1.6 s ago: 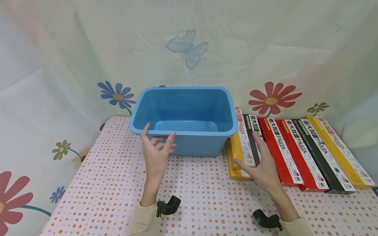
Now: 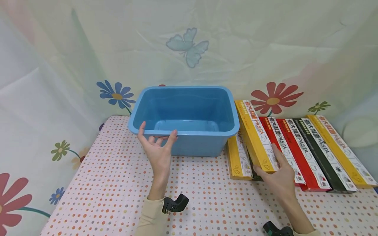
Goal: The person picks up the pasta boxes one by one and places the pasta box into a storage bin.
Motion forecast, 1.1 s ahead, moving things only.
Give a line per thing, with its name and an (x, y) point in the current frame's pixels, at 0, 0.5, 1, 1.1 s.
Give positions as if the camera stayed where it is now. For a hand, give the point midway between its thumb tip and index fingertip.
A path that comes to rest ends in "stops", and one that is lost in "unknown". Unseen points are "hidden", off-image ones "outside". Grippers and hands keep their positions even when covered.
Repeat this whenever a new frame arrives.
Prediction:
yellow pasta box: (256, 134) (259, 112) (210, 106) (205, 108)
right hand: (273, 155) (285, 139) (243, 117) (237, 115)

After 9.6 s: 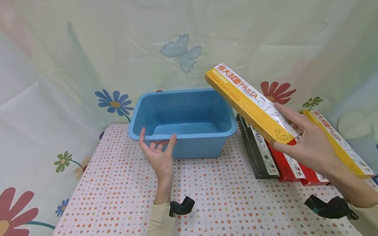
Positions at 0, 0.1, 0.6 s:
yellow pasta box: (250, 103) (239, 100) (194, 110)
right hand: (281, 124) (270, 119) (223, 111)

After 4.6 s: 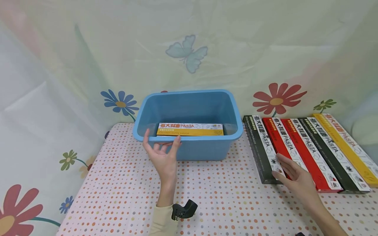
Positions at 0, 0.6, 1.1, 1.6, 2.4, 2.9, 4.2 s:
black pasta box: (263, 148) (263, 148) (262, 146) (261, 147) (260, 147) (268, 147) (203, 113)
right hand: (283, 161) (281, 162) (276, 165) (274, 167) (277, 166) (288, 164) (234, 116)

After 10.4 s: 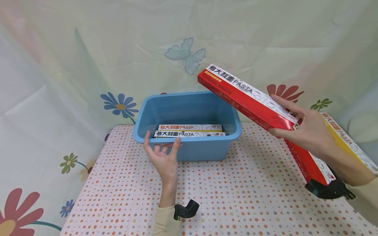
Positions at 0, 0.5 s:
red pasta box: (248, 98) (196, 103)
right hand: (279, 114) (225, 103)

